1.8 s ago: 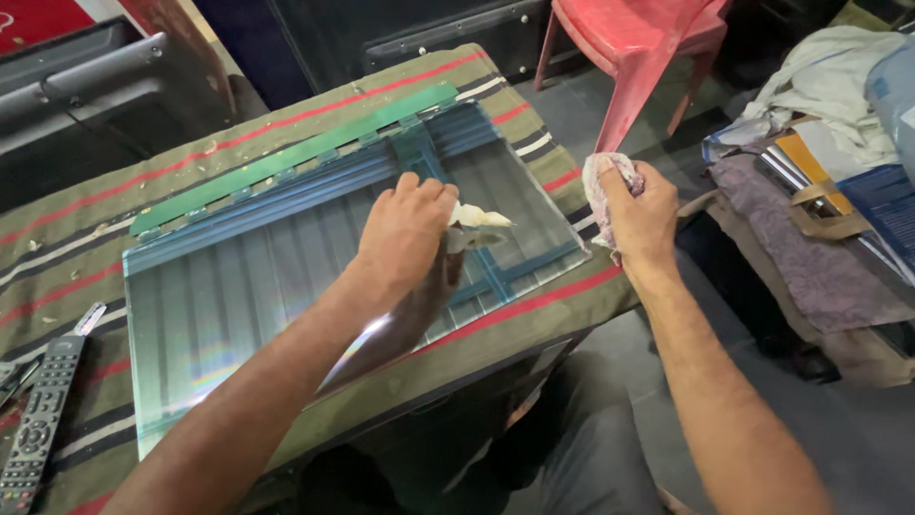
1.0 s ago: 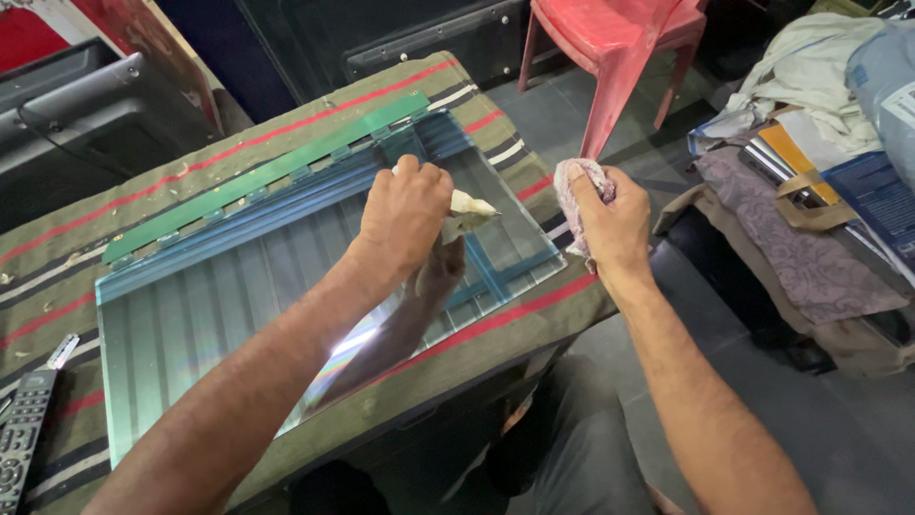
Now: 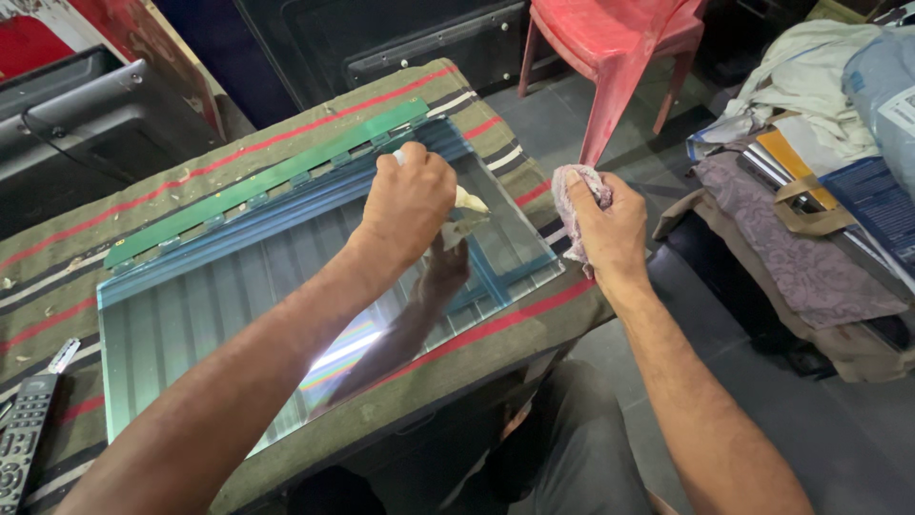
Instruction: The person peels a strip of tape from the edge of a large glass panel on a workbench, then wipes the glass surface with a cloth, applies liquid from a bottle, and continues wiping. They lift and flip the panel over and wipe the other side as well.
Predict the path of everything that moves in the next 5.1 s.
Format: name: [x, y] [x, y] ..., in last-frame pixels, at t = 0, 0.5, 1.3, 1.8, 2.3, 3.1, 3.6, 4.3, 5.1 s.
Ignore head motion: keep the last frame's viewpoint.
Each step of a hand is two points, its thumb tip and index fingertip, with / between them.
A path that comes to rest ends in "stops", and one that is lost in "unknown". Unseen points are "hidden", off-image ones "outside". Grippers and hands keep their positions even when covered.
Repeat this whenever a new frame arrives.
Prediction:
pinkish-white wiping cloth: [575, 200] [574, 201] [575, 199] [580, 197] [591, 191] [552, 218] [524, 258] [525, 254] [451, 144]
small plastic squeeze bottle: [449, 190] [440, 175] [429, 177] [381, 163] [1, 281] [9, 304] stops
left hand: [426, 200]/[428, 186] [419, 183]/[421, 170] [408, 195]/[413, 175] [401, 185]/[376, 169] [54, 262]/[10, 261] [58, 289]/outside [477, 369]/[461, 293] [493, 368]/[491, 313] [497, 369]/[493, 314]
right hand: [573, 176]/[569, 178] [572, 178]/[569, 179] [573, 176]/[570, 181] [581, 184]/[579, 187] [595, 171]/[589, 179] [546, 222]/[545, 192] [543, 280]/[508, 249] [553, 264]/[515, 257] [431, 169]/[432, 168]

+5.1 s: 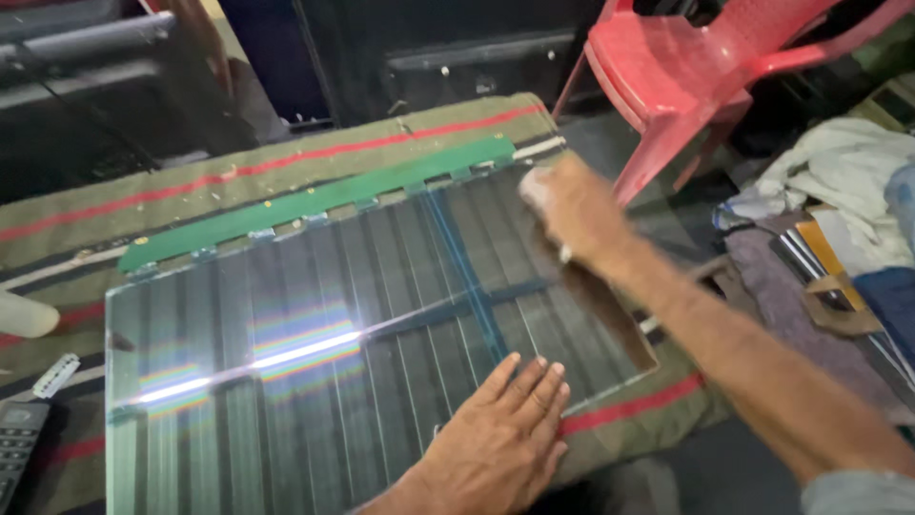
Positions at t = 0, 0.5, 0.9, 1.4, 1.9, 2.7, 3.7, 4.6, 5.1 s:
pinkish-white wiping cloth: [539, 192] [404, 230] [515, 180] [426, 227] [526, 165] [377, 448] [362, 259] [392, 231] [143, 345]
left hand: [559, 451]/[559, 387] [557, 446]/[560, 381] [560, 447]/[561, 384] [545, 436]/[558, 373] [546, 425]/[559, 366] [325, 487]/[289, 420] [302, 484]/[234, 431] outside/[131, 480] outside/[135, 483]
right hand: [512, 215]/[511, 212] [419, 242]/[406, 235] [512, 183]/[502, 176] [420, 238]/[416, 234] [521, 180]/[518, 165] [392, 463]/[375, 439] [368, 267]/[364, 267] [377, 227]/[395, 241] [161, 351]/[154, 345]

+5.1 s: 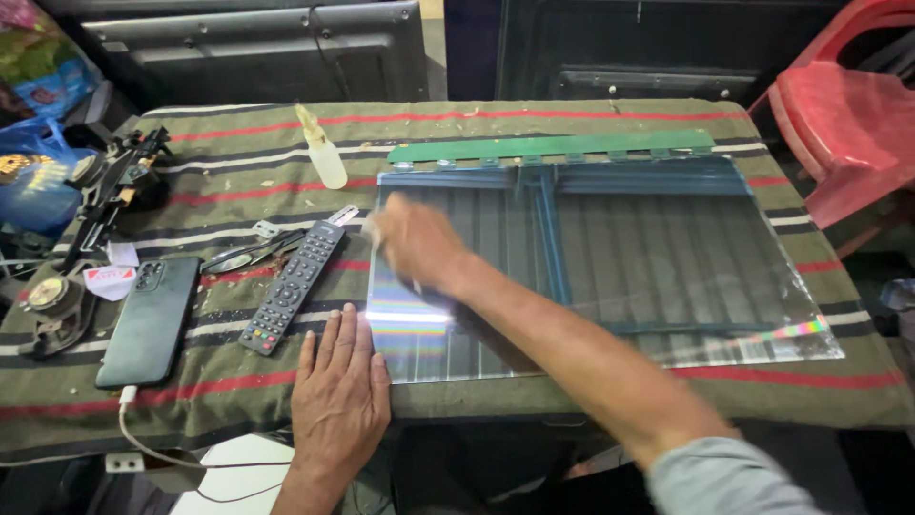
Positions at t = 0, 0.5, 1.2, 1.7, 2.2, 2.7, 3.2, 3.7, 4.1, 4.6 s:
pinkish-white wiping cloth: [375, 230] [402, 376] [465, 339] [836, 323] [807, 306] [789, 304] [702, 275] [429, 230] [401, 364] [439, 263]
left hand: [379, 359]/[362, 319] [372, 357]/[361, 310] [360, 362]/[356, 314] [358, 359]/[356, 313] [374, 306]/[351, 280] [343, 244]/[341, 253] [337, 229]/[337, 247] [325, 234]/[349, 252] [324, 236]/[354, 255] [372, 295]/[370, 266]
right hand: [385, 239]/[380, 234] [437, 389]/[406, 376] [462, 350]/[464, 338] [826, 329]/[854, 332] [800, 303]/[818, 297] [784, 317]/[806, 264] [697, 293]/[700, 296] [451, 256]/[433, 239] [445, 382]/[413, 376] [435, 282]/[425, 268]

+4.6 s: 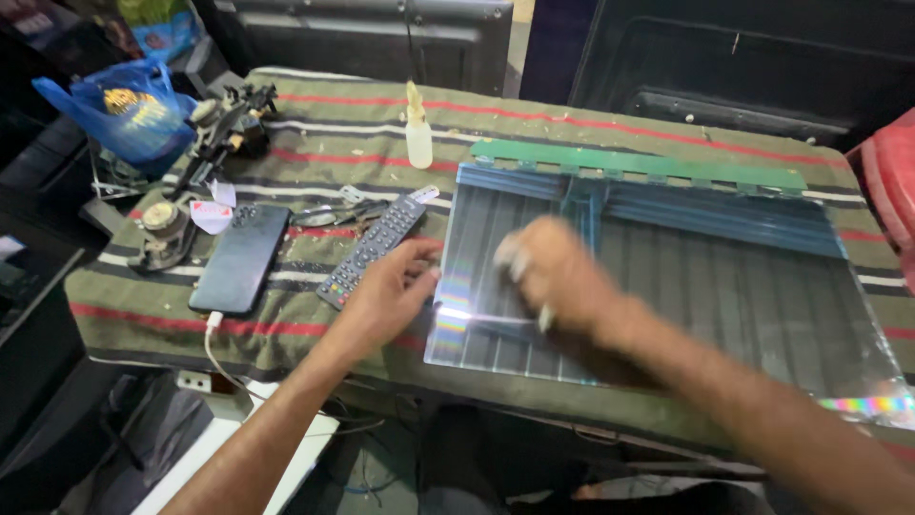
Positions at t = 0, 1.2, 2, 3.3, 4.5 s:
pinkish-white wiping cloth: [510, 257] [477, 309] [493, 289] [465, 179] [460, 355]
left hand: [438, 276]/[439, 249] [442, 358]/[445, 312] [444, 355]/[442, 309] [438, 358]/[437, 320] [424, 357]/[428, 317]
right hand: [504, 275]/[497, 259] [499, 306]/[475, 292] [504, 308]/[494, 301] [468, 180]/[460, 173] [471, 363]/[473, 358]

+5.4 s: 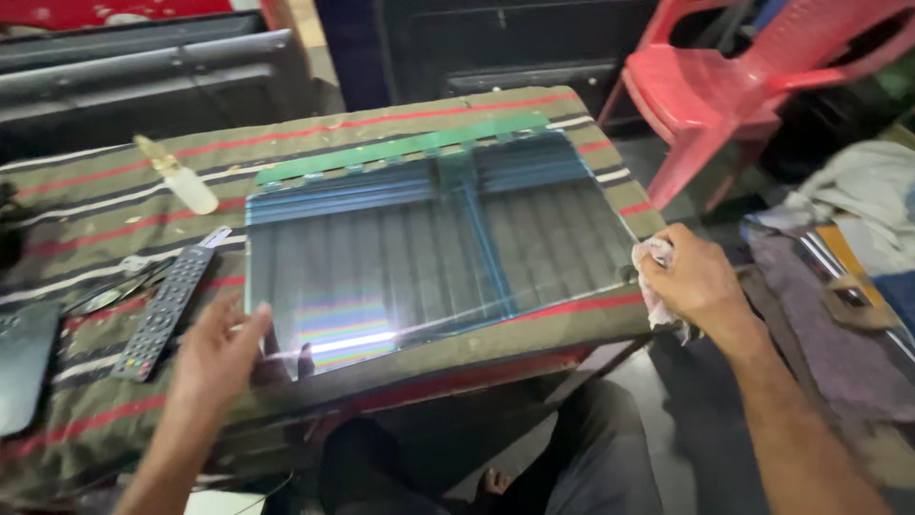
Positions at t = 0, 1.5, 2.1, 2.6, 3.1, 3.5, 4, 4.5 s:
glass LCD panel with green circuit strip: [436, 243] [422, 205] [476, 15] outside outside outside outside [512, 147]
pinkish-white wiping cloth: [653, 272] hidden [580, 166] [758, 73] [827, 56] [895, 55] [888, 49] [606, 314]
left hand: [264, 312]/[241, 298] [216, 212]/[212, 214] unknown
right hand: [644, 257]/[659, 246] [438, 327]/[440, 271] [557, 120]/[577, 109] [716, 11]/[771, 50] [778, 2]/[847, 53] [836, 21]/[863, 83] outside [632, 225]/[634, 269]

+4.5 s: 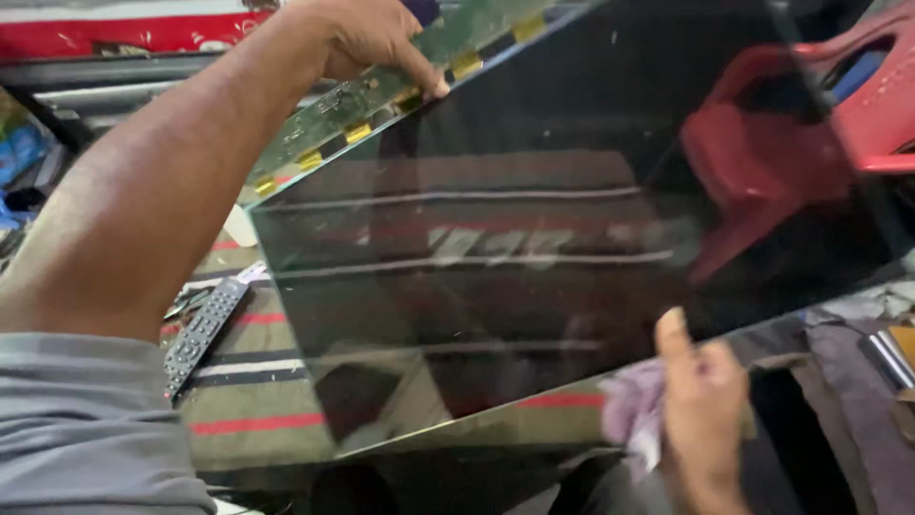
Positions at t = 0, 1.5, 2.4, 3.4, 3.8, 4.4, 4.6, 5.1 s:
glass LCD panel with green circuit strip: [550, 222] [462, 326] [459, 310] stops
pinkish-white wiping cloth: [633, 408] [603, 502] [423, 365] [478, 366] [605, 221] [580, 222] [395, 263] [404, 247]
left hand: [438, 94]/[431, 91] [457, 224]/[456, 224] [390, 254]/[391, 229] [315, 383]/[286, 335] [321, 383]/[291, 336] [325, 379]/[295, 334] [329, 374]/[298, 330] [298, 440]/[263, 369]
right hand: [672, 316]/[670, 363] [600, 454]/[574, 476] [414, 390]/[407, 362] [434, 368]/[415, 356] [602, 217]/[600, 213] [574, 226]/[573, 215] [412, 271]/[409, 266] [407, 259]/[403, 248]

